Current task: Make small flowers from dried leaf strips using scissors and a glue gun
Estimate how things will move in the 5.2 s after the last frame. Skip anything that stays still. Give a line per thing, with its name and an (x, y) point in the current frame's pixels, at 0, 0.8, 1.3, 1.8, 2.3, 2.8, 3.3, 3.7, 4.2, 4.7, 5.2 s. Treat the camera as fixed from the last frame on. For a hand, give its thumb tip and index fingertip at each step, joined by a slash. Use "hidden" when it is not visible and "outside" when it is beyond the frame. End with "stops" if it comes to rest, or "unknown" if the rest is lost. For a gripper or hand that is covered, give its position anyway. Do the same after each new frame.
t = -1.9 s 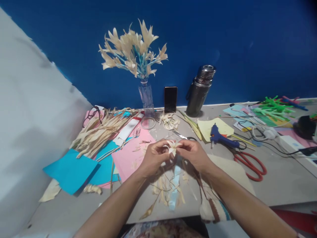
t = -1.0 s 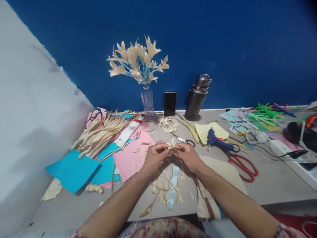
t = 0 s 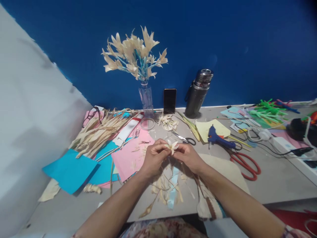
small dried-leaf flower: (172, 146) (172, 151) (155, 138) (153, 134) (152, 131) (142, 128) (114, 122) (104, 124) (100, 125) (120, 127) (117, 128)
left hand: (172, 150)/(172, 154) (174, 150)/(174, 149) (162, 138)/(163, 138) (157, 136)/(158, 140) (155, 136)/(156, 137) (147, 132)/(146, 134) (124, 127)/(119, 127) (114, 128)/(109, 127) (111, 131)/(107, 130) (127, 135)/(123, 134) (128, 136)/(120, 137)
right hand: (171, 155)/(171, 155) (172, 150)/(173, 153) (171, 151)/(172, 152) (170, 154)/(171, 157) (175, 149)/(177, 151) (173, 138)/(173, 140) (164, 145)/(164, 146) (160, 163)/(163, 165) (163, 154)/(165, 156) (166, 147)/(166, 148) (168, 146)/(168, 148)

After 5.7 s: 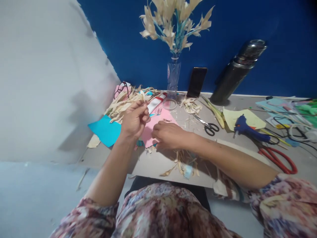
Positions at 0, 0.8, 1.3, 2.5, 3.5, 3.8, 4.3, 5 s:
small dried-leaf flower: (143, 99) (141, 111) (143, 114) (145, 115) (183, 108) (187, 109) (185, 110) (188, 111)
left hand: (150, 107)/(144, 107) (146, 116)/(144, 117) (149, 120)/(147, 121) (151, 120)/(149, 122) (188, 114)/(184, 114) (185, 113)/(183, 115) (185, 116)/(182, 116) (183, 116)/(182, 119)
right hand: (157, 145)/(157, 140) (162, 113)/(161, 114) (154, 113)/(154, 109) (195, 45)/(194, 48) (189, 114)/(189, 121) (187, 116)/(190, 122) (188, 117)/(188, 121) (188, 117)/(188, 121)

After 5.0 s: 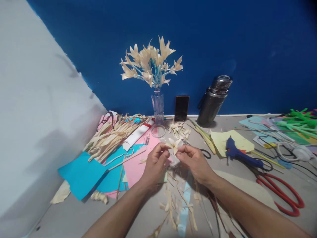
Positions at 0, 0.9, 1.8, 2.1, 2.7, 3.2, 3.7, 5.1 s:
small dried-leaf flower: (175, 145) (177, 141) (180, 137) (179, 140) (166, 145) (162, 144) (164, 144) (164, 146)
left hand: (170, 151)/(170, 154) (174, 157)/(175, 158) (177, 159)/(175, 159) (174, 156)/(175, 151) (171, 150)/(167, 153) (165, 147)/(165, 148) (168, 151)/(170, 150) (170, 150)/(170, 152)
right hand: (175, 153)/(176, 156) (176, 152)/(178, 156) (177, 150)/(178, 154) (176, 150)/(177, 154) (173, 153)/(172, 160) (175, 152)/(170, 164) (172, 158)/(167, 172) (171, 159)/(169, 171)

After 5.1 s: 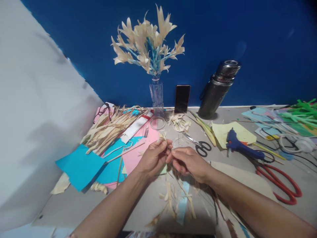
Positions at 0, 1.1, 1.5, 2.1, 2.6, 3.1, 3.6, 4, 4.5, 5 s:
small dried-leaf flower: (163, 138) (165, 139) (163, 137) (175, 144) (176, 146) (175, 146) (178, 149) (179, 149) (177, 146) (174, 148)
left hand: (169, 143)/(170, 144) (172, 143)/(172, 144) (167, 141)/(167, 142) (177, 148)/(173, 154) (172, 148)/(175, 150) (171, 148)/(176, 152) (174, 150)/(179, 153) (177, 151)/(180, 150) (176, 150)/(176, 154) (177, 149)/(175, 152)
right hand: (171, 152)/(168, 163) (171, 151)/(170, 163) (171, 152)/(169, 164) (192, 127)/(188, 134) (194, 126)/(195, 133) (186, 137)/(185, 140) (180, 140)/(178, 147) (178, 143)/(179, 149) (182, 137)/(177, 144) (178, 142)/(178, 148)

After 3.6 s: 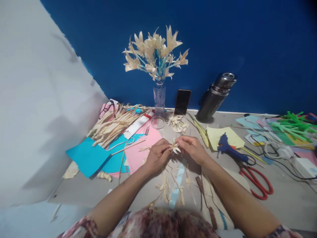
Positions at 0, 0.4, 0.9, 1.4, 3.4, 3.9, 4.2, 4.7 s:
small dried-leaf flower: (175, 148) (176, 148) (174, 145) (172, 147) (174, 143) (175, 139) hidden hidden
white tape roll: (158, 122) (158, 122) (158, 122) (158, 122) (160, 122) (162, 128) (168, 137) (167, 142)
left hand: (172, 149)/(176, 151) (174, 150)/(176, 149) (173, 149)/(172, 152) (174, 148)/(172, 151) (159, 125)/(162, 129) (152, 128)/(154, 131) (159, 134)/(160, 141) (162, 130)/(162, 137)
right hand: (177, 141)/(175, 146) (175, 143)/(176, 148) (179, 138)/(174, 144) (175, 142)/(175, 147) (177, 143)/(177, 147) (180, 137)/(179, 141) (176, 144)/(173, 142) (171, 155)/(171, 154)

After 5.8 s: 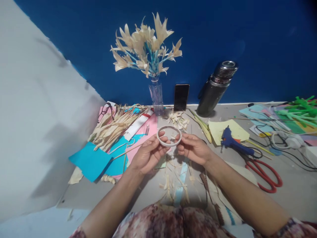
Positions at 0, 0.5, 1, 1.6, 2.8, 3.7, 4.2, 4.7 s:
white tape roll: (169, 136) (169, 140) (167, 141) (168, 145) (172, 150) (158, 163) (154, 155) (157, 155)
small black-handled scissors: (197, 141) (197, 141) (197, 141) (197, 141) (197, 141) (194, 140) (197, 138) (207, 134)
left hand: (161, 140)/(162, 133) (169, 148)/(166, 140) (168, 149)/(170, 150) (173, 153)/(179, 148) (177, 157)/(175, 144) (170, 148)/(170, 152) (163, 138)/(165, 143) (166, 139)/(168, 146)
right hand: (180, 139)/(177, 140) (177, 144)/(172, 143) (173, 146)/(172, 151) (177, 149)/(176, 150) (177, 147)/(175, 152) (202, 146)/(203, 144) (209, 140)/(209, 142) (213, 141)/(218, 142)

